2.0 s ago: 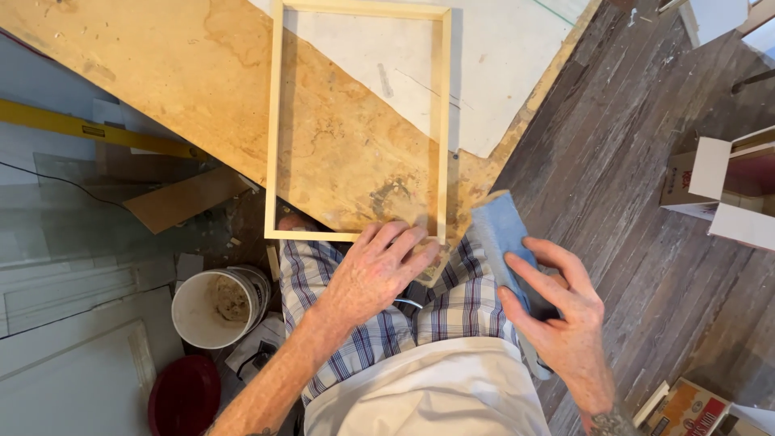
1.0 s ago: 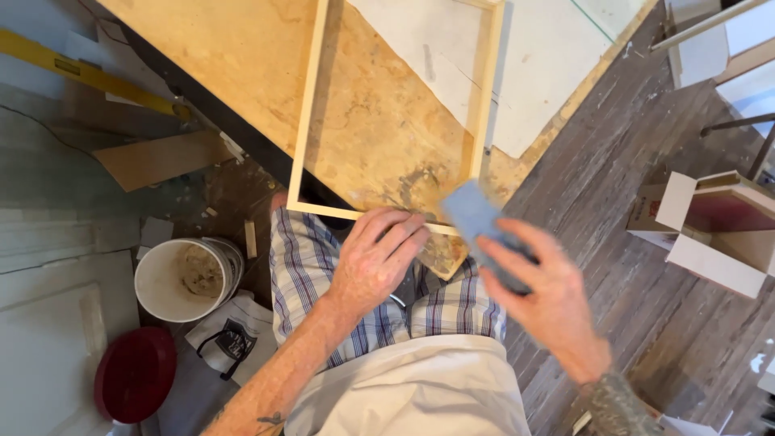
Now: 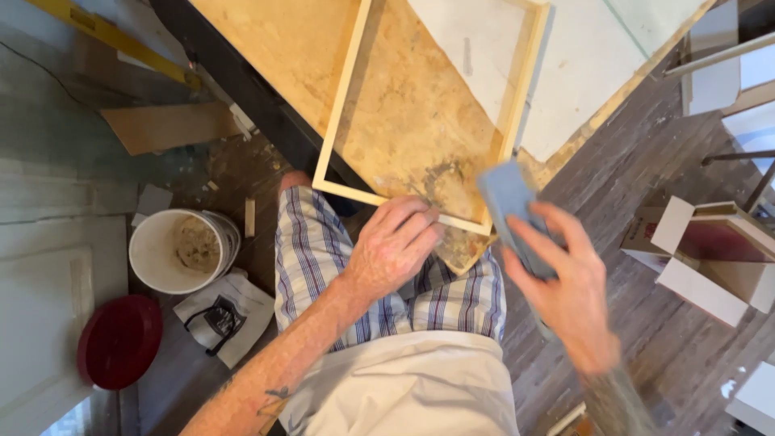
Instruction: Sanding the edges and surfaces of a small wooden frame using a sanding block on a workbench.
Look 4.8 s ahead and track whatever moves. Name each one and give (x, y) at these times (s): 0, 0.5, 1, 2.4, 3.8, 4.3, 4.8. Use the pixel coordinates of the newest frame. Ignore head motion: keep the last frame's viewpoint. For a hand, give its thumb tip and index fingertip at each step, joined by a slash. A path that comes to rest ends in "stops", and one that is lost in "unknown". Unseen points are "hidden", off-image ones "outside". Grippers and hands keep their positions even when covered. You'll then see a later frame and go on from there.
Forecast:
blue sanding block: (523, 233) (490, 248) (516, 223) (488, 231) (513, 253) (494, 225) (525, 253)
right hand: (498, 255)/(501, 227) (484, 270)/(486, 240) (498, 247)/(501, 220) (480, 253)/(482, 225) (493, 265)/(494, 237) (487, 246)/(488, 220) (503, 270)/(502, 244)

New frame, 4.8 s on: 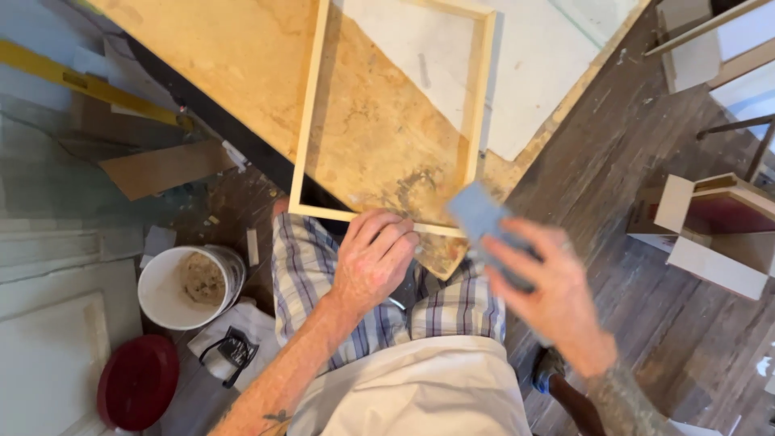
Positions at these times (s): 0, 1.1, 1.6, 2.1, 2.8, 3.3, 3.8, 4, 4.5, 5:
blue sanding block: (500, 246) (487, 217) (476, 244) (471, 229) (471, 242) (505, 218) (476, 247) (485, 221) (512, 238) (472, 239)
right hand: (482, 265)/(476, 240) (474, 240)/(471, 214) (459, 254)/(460, 226) (459, 248)/(460, 221) (467, 262)/(462, 239) (489, 249)/(485, 225) (472, 266)/(464, 245) (476, 247)/(471, 222) (490, 259)/(484, 237) (469, 259)/(463, 237)

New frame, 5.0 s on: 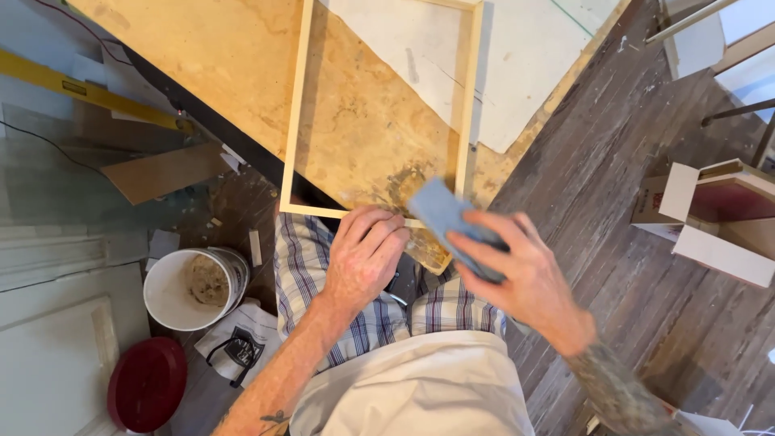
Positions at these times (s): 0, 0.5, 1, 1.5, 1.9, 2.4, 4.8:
light wooden rectangular frame: (381, 104) (376, 104) (381, 108) (389, 108) (389, 105) (387, 114) (365, 96)
blue sanding block: (463, 239) (489, 215) (490, 259) (601, 294) (585, 303) (604, 303) (612, 272)
left hand: (407, 231)/(406, 235) (408, 231)/(407, 234) (396, 227)/(397, 225) (428, 249)/(434, 234) (457, 262)/(460, 226) (470, 134)/(474, 96) (187, 227)/(179, 211)
right hand: (461, 258)/(454, 236) (478, 248)/(471, 225) (482, 275)/(472, 256) (584, 312)/(592, 284) (575, 321)/(579, 293) (588, 323)/(601, 295) (609, 310)/(621, 272)

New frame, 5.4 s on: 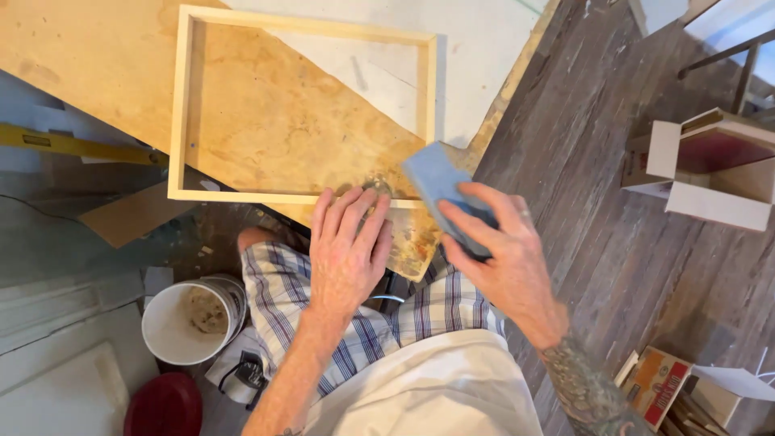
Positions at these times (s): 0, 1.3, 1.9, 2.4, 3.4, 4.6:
blue sanding block: (453, 208) (422, 208) (423, 209) (445, 187) (421, 194) (442, 183)
left hand: (387, 218)/(387, 196) (370, 213)/(375, 204) stops
right hand: (445, 231)/(440, 203) (418, 235)/(407, 210) (417, 237)/(405, 211) (436, 209)/(427, 179) (415, 217)/(407, 191) (431, 204)/(424, 175)

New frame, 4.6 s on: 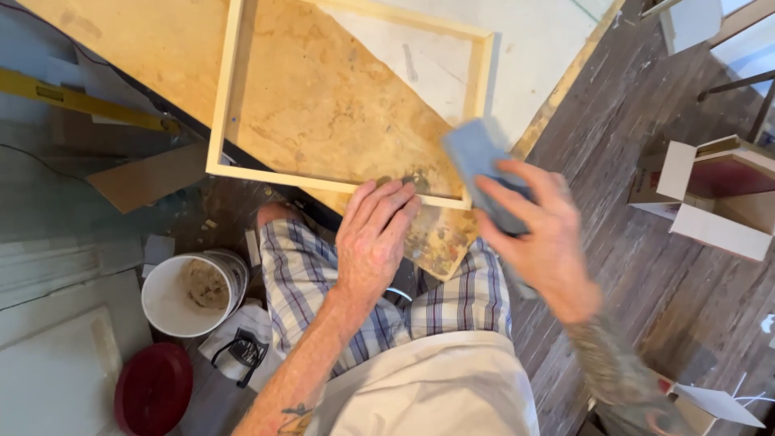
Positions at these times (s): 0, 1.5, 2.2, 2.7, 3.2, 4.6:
blue sanding block: (493, 189) (508, 204) (482, 188) (495, 219) (465, 212) (505, 215)
left hand: (413, 210)/(420, 200) (411, 207)/(412, 200) (409, 207)/(412, 202) (411, 208)/(413, 202) (404, 204)/(404, 198) (405, 200)/(403, 192)
right hand: (477, 209)/(476, 179) (492, 225)/(490, 200) (470, 210)/(468, 183) (483, 243)/(479, 221) (456, 233)/(450, 209) (494, 240)/(489, 217)

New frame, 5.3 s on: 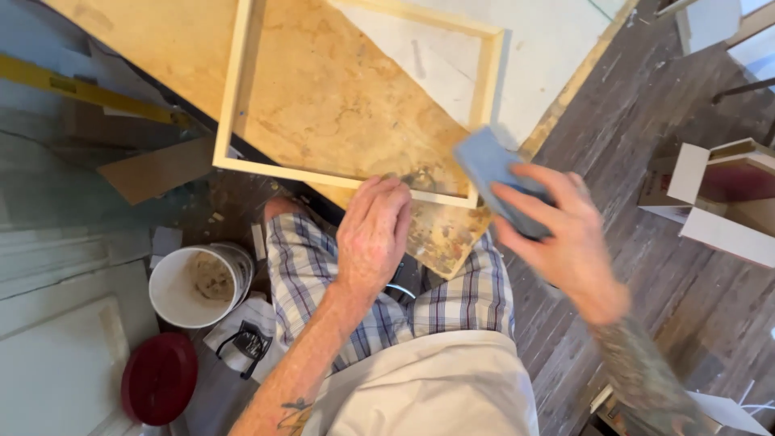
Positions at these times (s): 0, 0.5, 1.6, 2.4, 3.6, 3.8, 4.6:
light wooden rectangular frame: (358, 96) (363, 87) (369, 95) (422, 93) (393, 106) stops
blue sanding block: (509, 194) (499, 241) (592, 300) (581, 288) (511, 215) (494, 230) (475, 213)
left hand: (409, 194)/(408, 189) (403, 193)/(410, 188) (519, 141)/(481, 92) (413, 229)/(439, 205) (423, 222)/(429, 216) (419, 223)/(427, 218) (412, 223)/(424, 219)
right hand: (495, 218)/(490, 189) (493, 263)/(481, 244) (583, 313)/(588, 284) (570, 300)/(586, 267) (501, 241)/(500, 213) (487, 261)/(482, 234) (468, 236)/(468, 211)

